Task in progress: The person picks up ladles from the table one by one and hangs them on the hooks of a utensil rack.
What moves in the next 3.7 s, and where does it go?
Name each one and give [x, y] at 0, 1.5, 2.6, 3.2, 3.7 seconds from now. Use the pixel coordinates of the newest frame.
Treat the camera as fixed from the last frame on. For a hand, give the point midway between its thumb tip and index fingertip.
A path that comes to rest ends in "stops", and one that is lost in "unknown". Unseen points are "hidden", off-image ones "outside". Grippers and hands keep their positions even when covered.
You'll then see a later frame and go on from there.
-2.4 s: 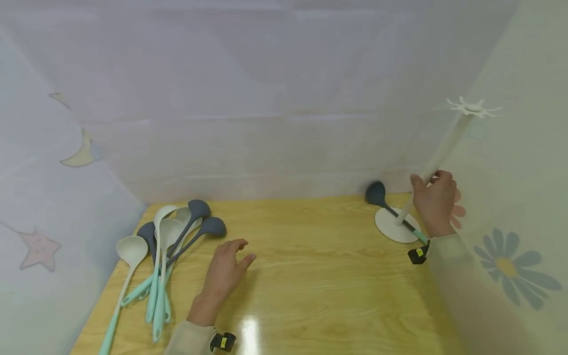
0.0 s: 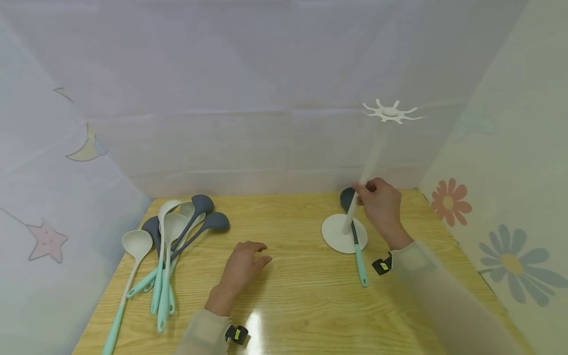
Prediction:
white utensil rack: [367, 176] [315, 188] [312, 188] [307, 188] [306, 188]
dark ladle with mint handle: [355, 238] [355, 238] [339, 235] stops
left hand: [274, 255] [317, 223] [316, 220] [311, 221] [310, 219]
right hand: [364, 188] [325, 231] [355, 249] [356, 249] [353, 228]

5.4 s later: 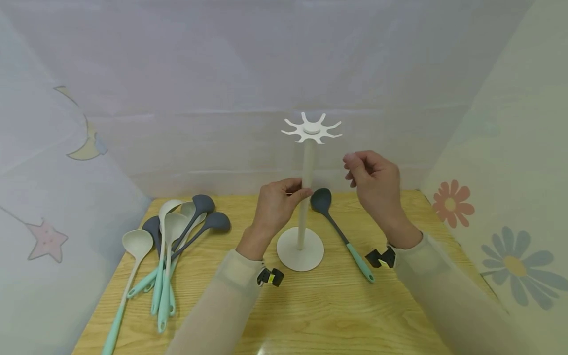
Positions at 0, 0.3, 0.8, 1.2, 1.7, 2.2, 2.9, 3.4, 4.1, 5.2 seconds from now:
dark ladle with mint handle: [341, 234] [341, 234] [340, 233] [338, 239] [333, 223] [341, 217] [327, 210] [322, 209] [315, 203] [310, 198]
right hand: [352, 161] [352, 205] [355, 244] [347, 243] [338, 224] [347, 209] [328, 199] [322, 198] [317, 193] [323, 183]

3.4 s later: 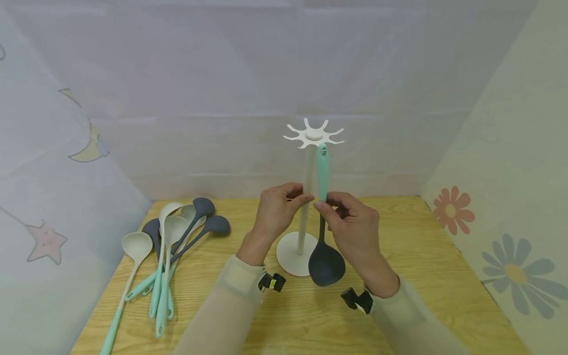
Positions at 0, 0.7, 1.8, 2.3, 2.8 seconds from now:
dark ladle with mint handle: [323, 214] [316, 208] [311, 203] stops
left hand: [318, 193] [316, 193] [316, 192] [311, 194] [296, 207]
right hand: [324, 203] [318, 198] [325, 188] [320, 184] [313, 185]

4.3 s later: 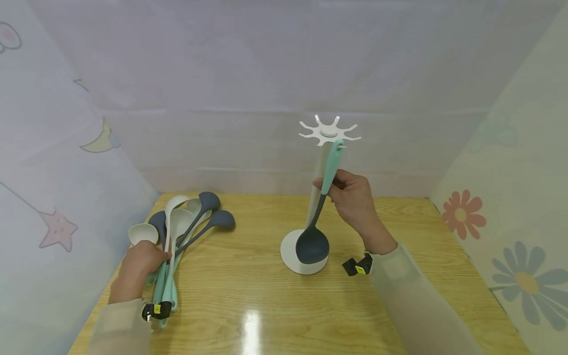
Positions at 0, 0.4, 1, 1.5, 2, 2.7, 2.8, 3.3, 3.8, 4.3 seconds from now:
white ladle with mint handle: hidden [168, 249] [189, 221] [208, 212] [254, 207] [286, 207] [288, 207] [297, 205] [301, 204] [302, 202]
right hand: [323, 182] [323, 182] [323, 182] [323, 183] [323, 182] [323, 180] [323, 180] [323, 180] [326, 181] [365, 146]

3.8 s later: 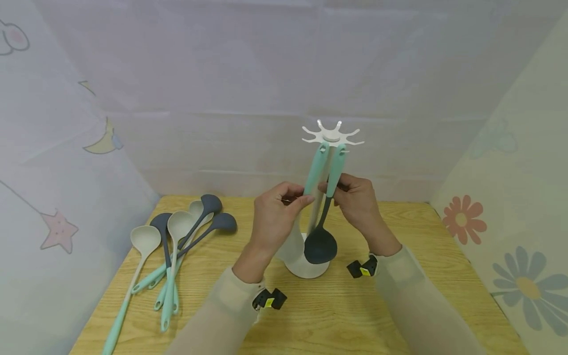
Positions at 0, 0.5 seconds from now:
right hand: [328, 185] [367, 150]

